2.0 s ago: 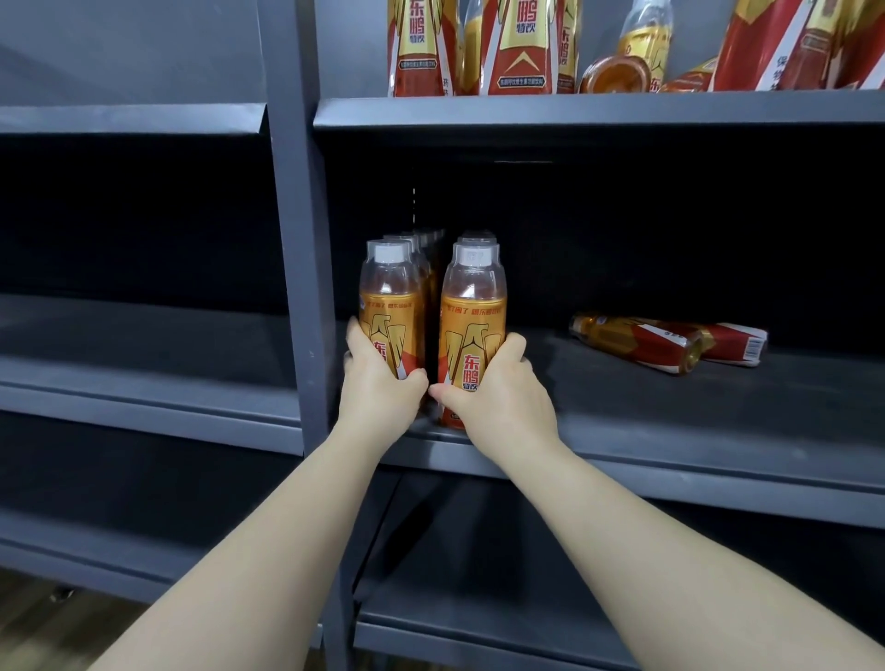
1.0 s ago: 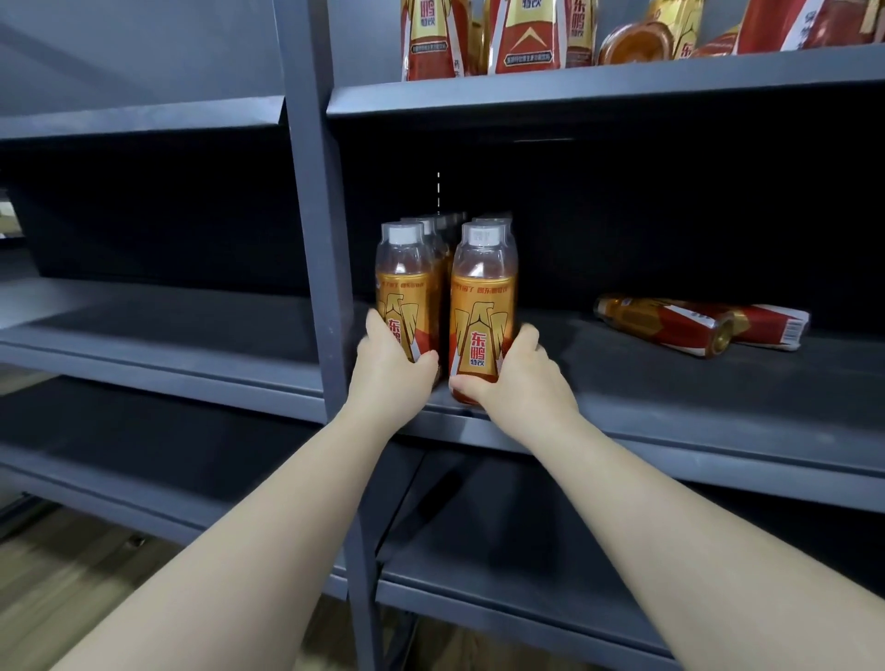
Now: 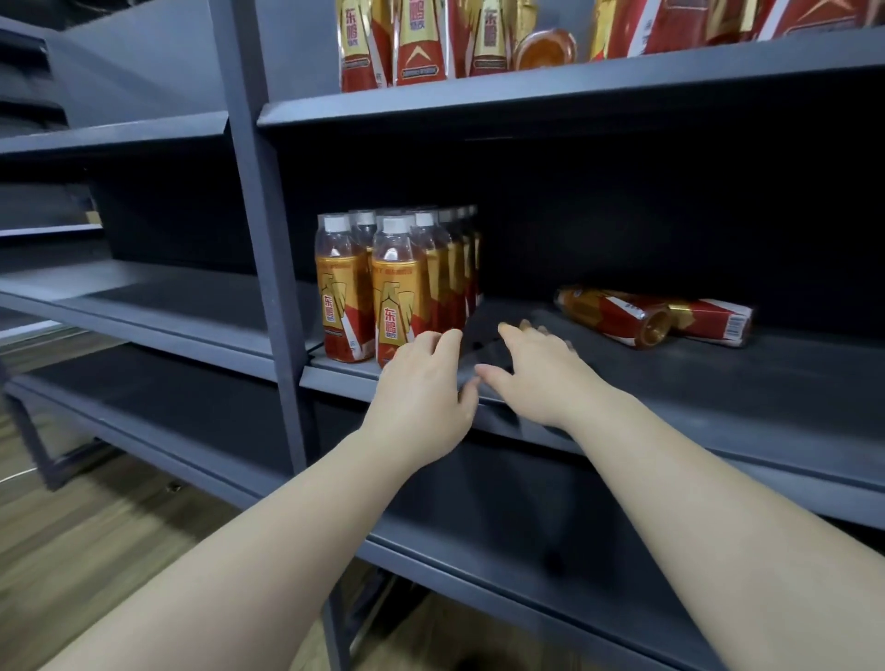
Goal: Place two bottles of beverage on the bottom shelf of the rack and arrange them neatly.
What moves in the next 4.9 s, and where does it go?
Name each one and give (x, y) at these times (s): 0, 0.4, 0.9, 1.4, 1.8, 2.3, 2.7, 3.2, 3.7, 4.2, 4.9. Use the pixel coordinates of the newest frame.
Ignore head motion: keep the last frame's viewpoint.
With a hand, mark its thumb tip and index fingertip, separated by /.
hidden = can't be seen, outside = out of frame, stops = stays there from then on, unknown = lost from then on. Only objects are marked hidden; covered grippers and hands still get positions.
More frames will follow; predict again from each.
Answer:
orange energy drink bottle: (615, 314) (615, 314) (615, 314) (624, 314) (622, 326) (618, 326) (603, 282) (625, 286) (625, 284) (625, 282) (590, 273)
orange energy drink bottle: (698, 320) (698, 320) (698, 320) (690, 311) (685, 308) (689, 313) (683, 285) (708, 288) (707, 287) (697, 285) (652, 280)
left hand: (478, 372)/(460, 329) (567, 364)/(538, 318) (653, 345)/(613, 315) (653, 300)/(612, 301) (644, 277)/(598, 297) (640, 286)/(613, 302) (627, 284)/(591, 263) (647, 308)/(612, 272) (649, 308)/(607, 270) (648, 310)/(607, 273) (600, 297)/(572, 276)
right hand: (476, 362)/(501, 319) (570, 365)/(587, 327) (685, 348)/(696, 316) (699, 334)/(699, 308) (687, 319)/(675, 304) (680, 326)/(673, 298) (661, 289)/(701, 281) (685, 289)/(728, 285) (675, 291)/(730, 281) (676, 301)/(711, 287) (627, 306)/(657, 295)

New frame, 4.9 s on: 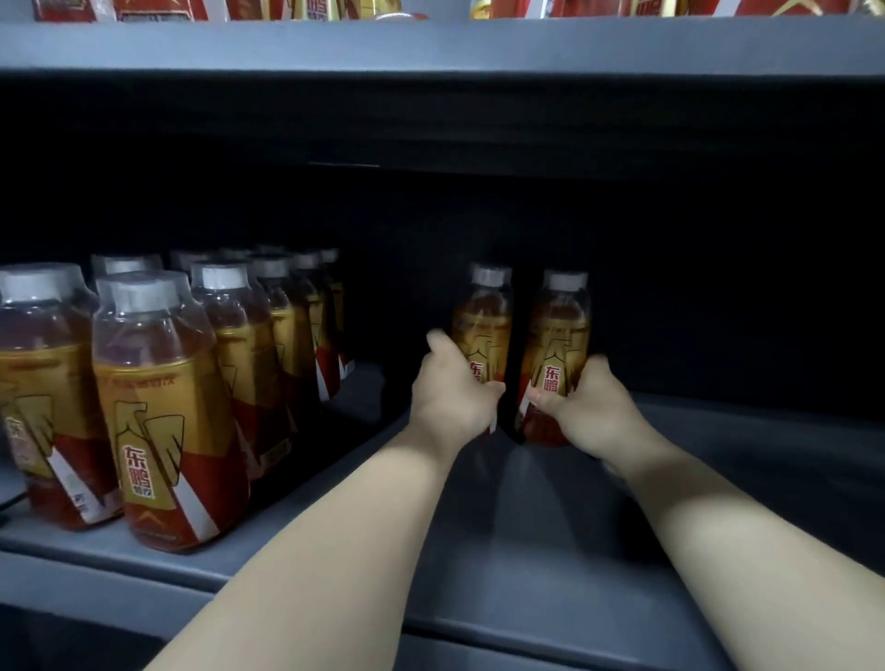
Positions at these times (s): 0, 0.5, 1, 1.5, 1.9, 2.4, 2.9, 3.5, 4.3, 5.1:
orange energy drink bottle: (481, 346) (405, 328) (387, 319) (389, 316) (390, 316) (390, 316) (389, 315) (388, 318) (388, 318) hidden
orange energy drink bottle: (555, 357) (468, 339) (440, 327) (452, 326) (449, 326) (442, 326) (443, 325) (443, 324) (443, 324) hidden
left hand: (495, 378)/(458, 350) (419, 354)/(383, 331) (395, 347)/(353, 322) (399, 346)/(365, 323) (401, 353)/(373, 329) (395, 343)/(356, 316) (400, 349)/(357, 316) (441, 394)/(416, 369) (485, 415)/(455, 378) (533, 509)/(458, 431)
right hand: (527, 389)/(559, 372) (446, 366)/(468, 360) (419, 353)/(468, 329) (426, 353)/(478, 332) (428, 352)/(475, 330) (421, 352)/(473, 327) (408, 351)/(470, 338) (481, 395)/(499, 378) (495, 406)/(508, 381) (568, 496)/(567, 447)

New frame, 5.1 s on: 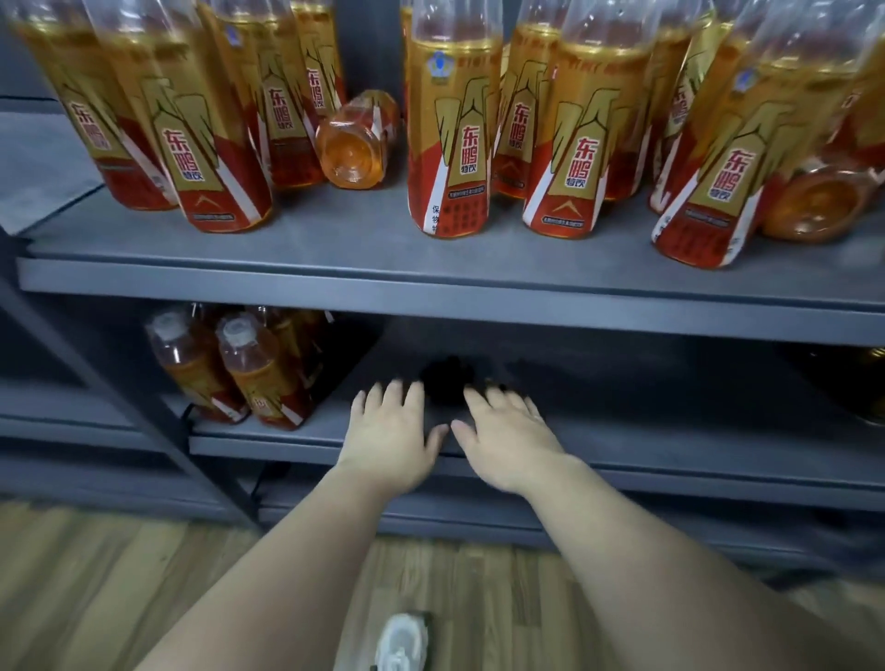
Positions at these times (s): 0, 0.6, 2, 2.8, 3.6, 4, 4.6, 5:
orange energy drink bottle: (100, 111) (100, 111) (100, 111) (100, 111) (121, 97) (137, 106) (116, 119) (96, 223)
orange energy drink bottle: (187, 122) (187, 122) (187, 122) (187, 122) (216, 122) (230, 133) (232, 153) (300, 278)
left hand: (443, 422)/(414, 380) (442, 450)/(400, 376) (135, 411)/(124, 318) (149, 176)/(107, 112) (98, 127)/(50, 82) (148, 103)/(64, 59) (119, 114)/(43, 85) (109, 213)/outside
right hand: (456, 418)/(468, 383) (475, 444)/(492, 396) (349, 395)/(416, 294) (241, 202)/(295, 151) (120, 148)/(237, 74) (130, 140)/(246, 90) (130, 159)/(234, 118) (181, 321)/(297, 255)

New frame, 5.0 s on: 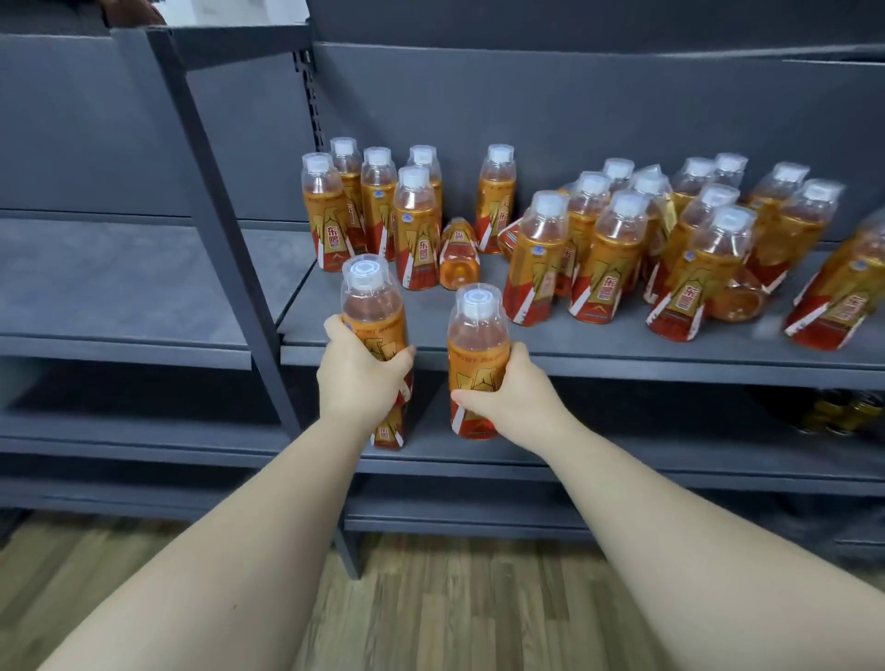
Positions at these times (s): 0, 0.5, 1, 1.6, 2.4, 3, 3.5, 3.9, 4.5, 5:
orange energy drink bottle: (376, 336) (446, 418) (448, 430) (444, 440) (460, 402) (441, 367) (436, 358) (433, 349) (433, 339) (433, 337)
orange energy drink bottle: (478, 361) (564, 433) (545, 436) (515, 452) (501, 404) (483, 370) (477, 361) (472, 352) (466, 342) (466, 341)
left hand: (412, 339)/(358, 323) (476, 426)/(418, 395) (475, 446)/(430, 415) (462, 468)/(429, 429) (473, 418)/(446, 400) (456, 369)/(430, 357) (451, 371)/(421, 352) (447, 363)/(418, 350) (445, 353)/(413, 337) (445, 352)/(411, 335)
right hand: (451, 388)/(487, 353) (529, 457)/(566, 413) (516, 460)/(553, 421) (495, 478)/(524, 448) (483, 421)/(503, 403) (469, 379)/(485, 363) (464, 381)/(482, 365) (459, 373)/(479, 357) (453, 361)/(474, 350) (455, 362)/(474, 351)

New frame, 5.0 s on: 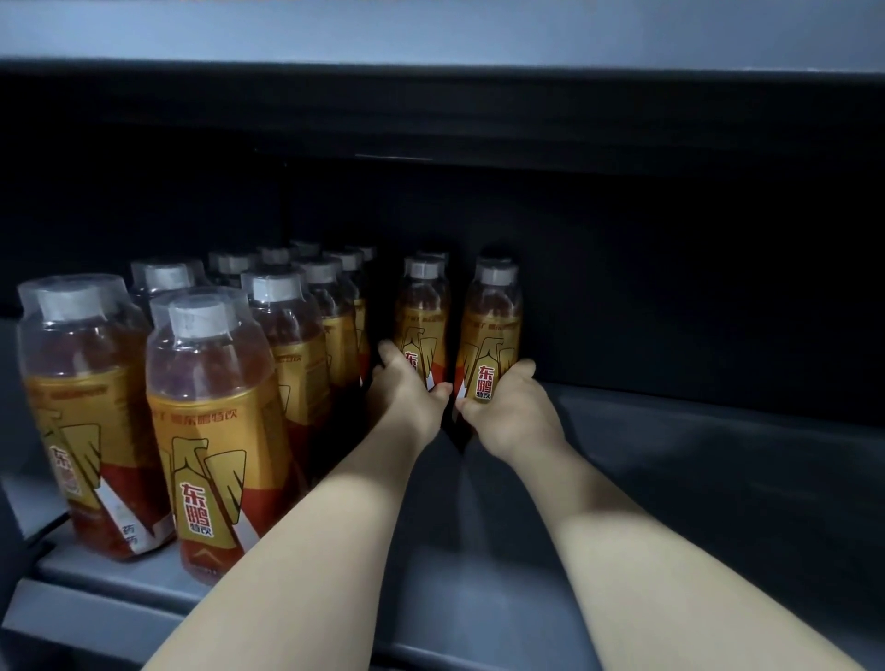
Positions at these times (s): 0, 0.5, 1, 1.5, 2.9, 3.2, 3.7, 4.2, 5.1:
orange energy drink bottle: (683, 43) (683, 43) (683, 43) (683, 43) (683, 43) (683, 43) (683, 43) (683, 43) (646, 69)
orange energy drink bottle: outside outside outside outside outside outside outside outside (864, 66)
left hand: (443, 379)/(381, 337) (441, 381)/(381, 340) (445, 383)/(379, 341) (462, 406)/(409, 366) (497, 481)/(439, 400) (474, 509)/(401, 388) unknown
right hand: (461, 396)/(503, 380) (459, 397)/(505, 379) (459, 398)/(504, 381) (476, 413)/(519, 399) (555, 467)/(589, 434) (624, 493)/(656, 434) unknown

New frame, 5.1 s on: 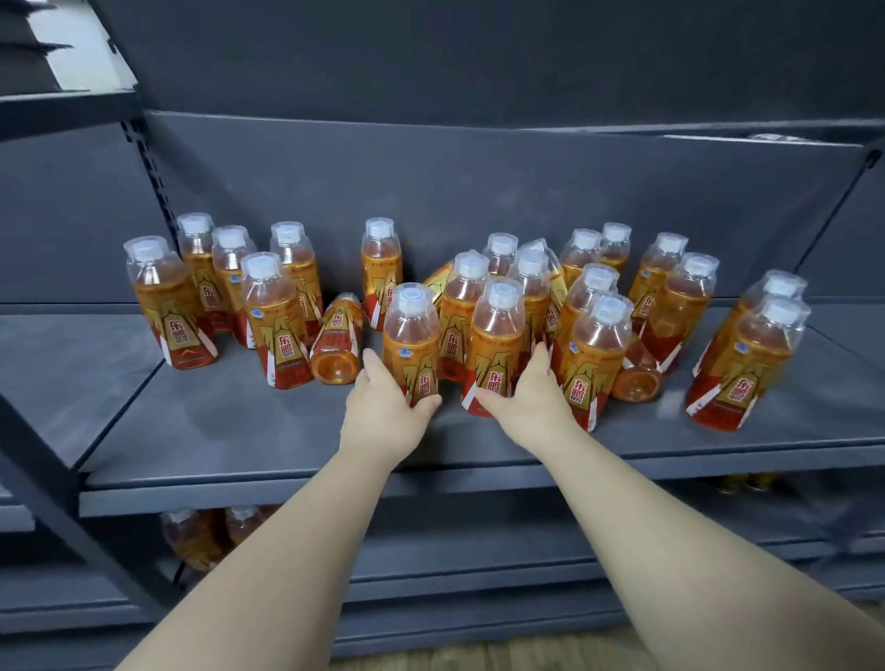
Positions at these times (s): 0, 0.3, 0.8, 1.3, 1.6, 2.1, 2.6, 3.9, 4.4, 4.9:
orange energy drink bottle: (412, 353) (409, 351) (412, 361) (354, 431) (291, 513) (270, 582) (312, 584) (330, 468) (325, 460) (326, 446)
orange energy drink bottle: (494, 349) (491, 348) (494, 358) (456, 427) (399, 501) (384, 559) (412, 567) (384, 463) (380, 457) (375, 441)
left hand: (438, 395)/(371, 342) (449, 366)/(388, 336) (447, 373)/(393, 340) (392, 452)/(335, 418) (327, 545)/(272, 497) (306, 609)/(251, 557) (337, 617)/(299, 572) (349, 491)/(302, 469) (348, 490)/(301, 470) (351, 476)/(313, 455)
right hand: (476, 387)/(542, 333) (463, 360)/(519, 329) (468, 368)/(516, 336) (416, 450)/(472, 408) (350, 535)/(412, 483) (338, 595)/(396, 534) (384, 601)/(422, 546) (360, 492)/(393, 464) (361, 499)/(393, 474) (357, 481)/(389, 458)

